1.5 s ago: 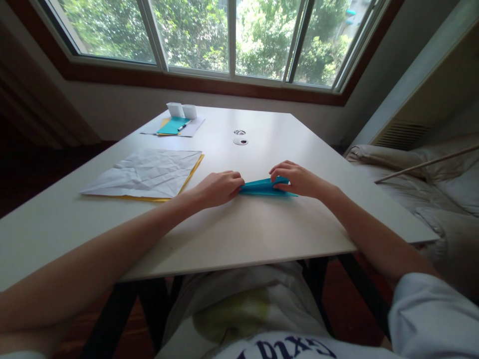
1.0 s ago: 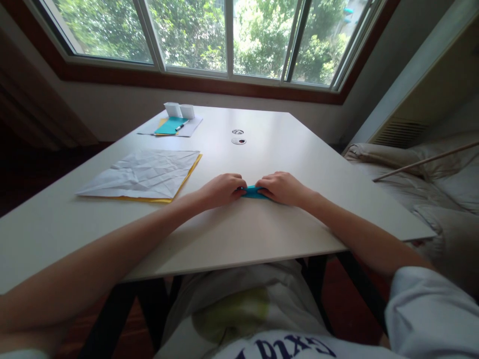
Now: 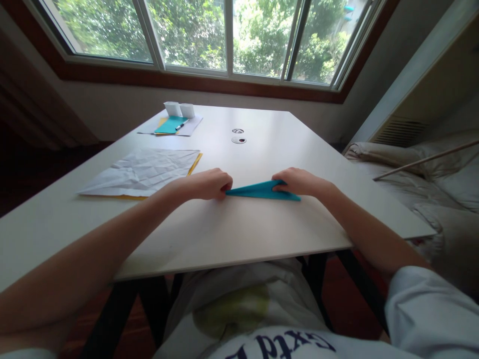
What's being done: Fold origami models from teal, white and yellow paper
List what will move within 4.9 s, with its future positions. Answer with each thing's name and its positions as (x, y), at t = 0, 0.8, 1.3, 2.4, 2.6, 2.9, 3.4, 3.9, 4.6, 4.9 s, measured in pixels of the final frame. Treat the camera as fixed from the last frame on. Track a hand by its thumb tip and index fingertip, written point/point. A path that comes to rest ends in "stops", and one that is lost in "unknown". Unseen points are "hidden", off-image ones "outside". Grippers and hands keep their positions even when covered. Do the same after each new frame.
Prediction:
teal paper airplane: (263, 190) (263, 190) (261, 186) (252, 161) (250, 155) (251, 157) (255, 158) (262, 155) (274, 154) (277, 155)
left hand: (218, 194)/(223, 196) (210, 196)/(213, 197) (206, 188)/(207, 191) (225, 158)/(235, 164) (224, 155)/(233, 161) (227, 155)/(229, 163) (231, 157)/(228, 161) (232, 166)/(227, 163) (238, 169)/(233, 170) (242, 173)/(235, 173)
right hand: (275, 189)/(278, 188) (285, 190)/(288, 188) (284, 185)/(288, 184) (277, 172)/(277, 168) (271, 170)/(278, 166) (269, 167)/(273, 170) (273, 165)/(276, 164) (279, 162)/(282, 157) (282, 152)/(286, 155) (282, 153)/(285, 155)

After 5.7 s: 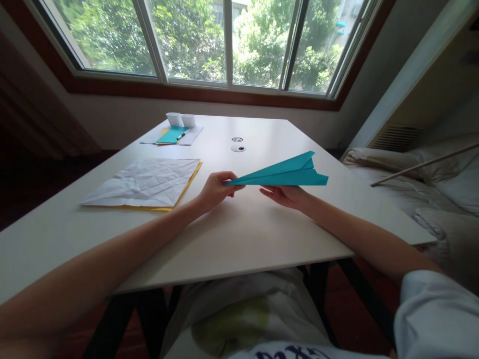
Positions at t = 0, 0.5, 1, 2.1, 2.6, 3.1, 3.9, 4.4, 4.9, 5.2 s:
teal paper airplane: (282, 174) (291, 131) (288, 144) (297, 153) stops
creased white paper sheet: (147, 182) (147, 182) (147, 182) (147, 182) (130, 176) (124, 168) (249, 201) (244, 203) (240, 205) (240, 209)
left hand: (247, 187)/(240, 188) (240, 181)/(238, 181) (230, 175)/(229, 175) (205, 163)/(202, 164) (190, 177)/(182, 172) (187, 158)/(180, 163) (251, 205)/(250, 206) (250, 214)/(246, 187) (212, 236)/(222, 185) (222, 233)/(229, 190)
right hand: (264, 180)/(265, 172) (285, 155)/(286, 150) (303, 153)/(300, 150) (280, 162)/(279, 160) (267, 178)/(265, 179) (267, 177)/(265, 178) (259, 198)/(249, 185) (255, 220)/(246, 188) (265, 227)/(252, 189) (252, 206)/(246, 186)

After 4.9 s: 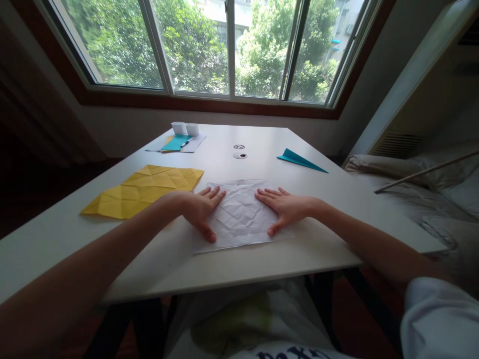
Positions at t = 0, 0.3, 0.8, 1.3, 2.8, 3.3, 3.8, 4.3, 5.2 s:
creased white paper sheet: (242, 210) (242, 215) (247, 215) (246, 212) (245, 204) (245, 203) (245, 202) (246, 195) (246, 194)
left hand: (213, 242)/(224, 191) (224, 239)/(231, 196) (241, 215)/(243, 190) (220, 210)/(219, 184) (224, 199)/(229, 191) (224, 198)/(230, 189) (224, 198)/(230, 191) (225, 190)/(227, 182) (222, 194)/(225, 186)
right hand: (267, 234)/(254, 195) (254, 212)/(248, 192) (257, 212)/(252, 188) (271, 207)/(266, 183) (270, 205)/(267, 182) (268, 201)/(269, 180) (268, 201)/(269, 180) (271, 191)/(279, 165) (273, 191)/(273, 189)

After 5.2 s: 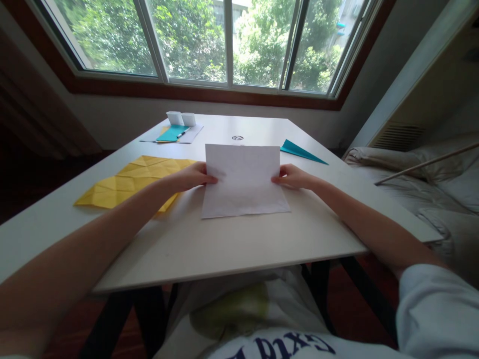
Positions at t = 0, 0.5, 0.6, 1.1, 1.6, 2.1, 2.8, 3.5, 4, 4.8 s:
creased white paper sheet: (244, 183) (244, 183) (244, 183) (246, 187) (246, 188) (247, 192) (247, 194) stops
left hand: (220, 184)/(222, 177) (218, 183)/(220, 177) (218, 183)/(219, 180) (216, 187)/(219, 186) (214, 187)/(218, 186) (204, 187)/(218, 189) (211, 187)/(218, 190) (239, 195)/(242, 192) (246, 207)/(247, 190) (250, 204)/(251, 190)
right hand: (272, 181)/(272, 180) (274, 183)/(271, 182) (274, 183)/(271, 181) (276, 180)/(272, 182) (276, 181)/(274, 182) (281, 184)/(272, 182) (281, 179)/(271, 183) (261, 191)/(254, 185) (254, 201)/(248, 184) (250, 208)/(246, 182)

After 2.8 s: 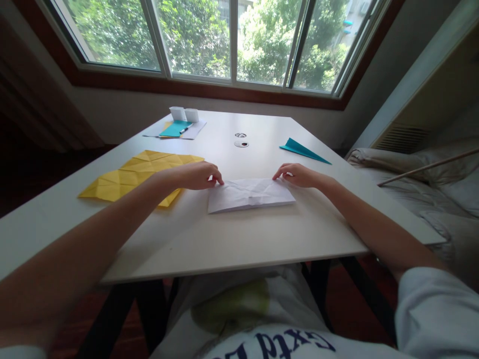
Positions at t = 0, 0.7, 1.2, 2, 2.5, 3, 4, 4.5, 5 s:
left hand: (214, 184)/(221, 187) (242, 192)/(245, 190) (249, 204)/(250, 188) (253, 201)/(254, 188) (254, 203)/(257, 183) unknown
right hand: (284, 177)/(274, 181) (264, 189)/(257, 183) (257, 198)/(251, 182) (253, 205)/(249, 180) (254, 205)/(250, 179) (254, 205)/(251, 178) (276, 208)/(270, 179) (278, 214)/(262, 179) (270, 211)/(257, 190)

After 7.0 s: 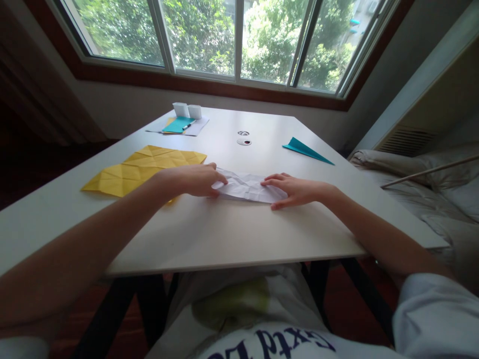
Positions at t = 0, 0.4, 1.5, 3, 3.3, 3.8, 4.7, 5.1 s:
creased white paper sheet: (247, 186) (248, 186) (253, 180) (254, 179) (254, 178) (254, 179) (255, 192) (256, 193)
left hand: (220, 194)/(227, 185) (222, 192)/(225, 186) (226, 185)/(220, 172) (212, 178)/(213, 175) (211, 176)/(214, 173) (208, 175)/(214, 173) (210, 180)/(212, 183) (228, 182)/(225, 183)
right hand: (275, 210)/(260, 185) (274, 209)/(261, 185) (283, 179)/(285, 177) (291, 179)/(294, 177) (292, 176)/(292, 175) (292, 178)/(291, 177) (296, 183)/(287, 184) (282, 183)/(277, 184)

